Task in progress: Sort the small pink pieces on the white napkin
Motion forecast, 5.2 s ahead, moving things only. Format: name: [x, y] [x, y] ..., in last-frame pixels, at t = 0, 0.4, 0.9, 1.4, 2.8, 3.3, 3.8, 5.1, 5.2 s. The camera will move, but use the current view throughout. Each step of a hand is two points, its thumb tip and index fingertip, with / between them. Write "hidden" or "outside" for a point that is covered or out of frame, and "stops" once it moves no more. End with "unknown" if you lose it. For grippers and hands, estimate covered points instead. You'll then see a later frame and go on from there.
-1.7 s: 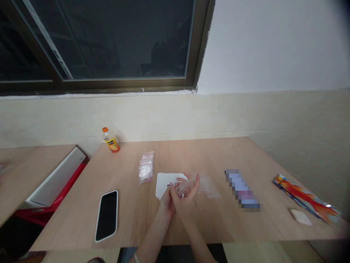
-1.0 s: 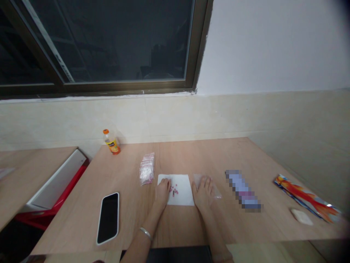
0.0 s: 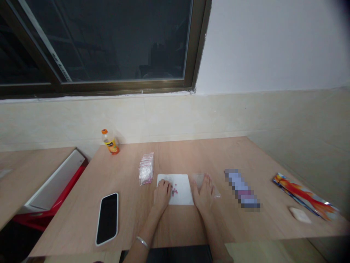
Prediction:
small clear zip bag: [145, 175] [145, 175] [146, 173] [146, 172] [172, 197] [170, 195] [177, 190] [194, 194] [200, 192]
left hand: [169, 185]/[170, 186] [146, 176]/[137, 171] unknown
right hand: [195, 182]/[207, 175] [200, 183]/[211, 177] [197, 186]/[204, 178] [190, 186]/[191, 179] [173, 192]/[170, 195] [170, 191]/[169, 196] [184, 187]/[178, 187] [187, 189]/[203, 183] [193, 187]/[208, 183]

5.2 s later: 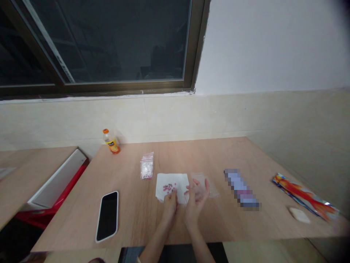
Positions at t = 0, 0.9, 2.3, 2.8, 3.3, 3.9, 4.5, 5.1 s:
small clear zip bag: [198, 190] [201, 181] stops
small clear zip bag: [147, 169] [147, 169] [147, 169] hidden hidden [165, 191] [176, 193] [170, 197]
small clear zip bag: hidden hidden hidden hidden hidden [162, 190] [146, 167] [146, 168]
right hand: [192, 186]/[207, 182] [192, 178]/[200, 171] [205, 182]/[213, 176] [208, 188]/[214, 180] [185, 185]/[181, 190] [172, 190]/[170, 194] [177, 193]/[177, 199] [177, 194]/[175, 197]

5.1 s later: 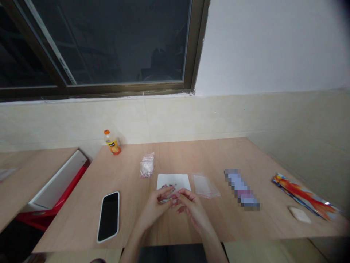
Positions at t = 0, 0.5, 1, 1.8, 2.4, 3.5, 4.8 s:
small clear zip bag: [171, 197] [174, 199] [176, 201] [179, 193] [189, 192] [205, 188] [202, 185]
left hand: [176, 200]/[177, 189] [177, 196]/[180, 206] [179, 199]/[179, 206] [177, 197]/[184, 192] [184, 208]/[197, 204] [179, 188]/[177, 202] [188, 191]/[189, 192]
right hand: [178, 194]/[176, 197] [179, 194]/[176, 200] [179, 196]/[176, 203] [177, 196]/[178, 204] [192, 181]/[185, 178] [202, 180]/[217, 179] [196, 179]/[200, 171]

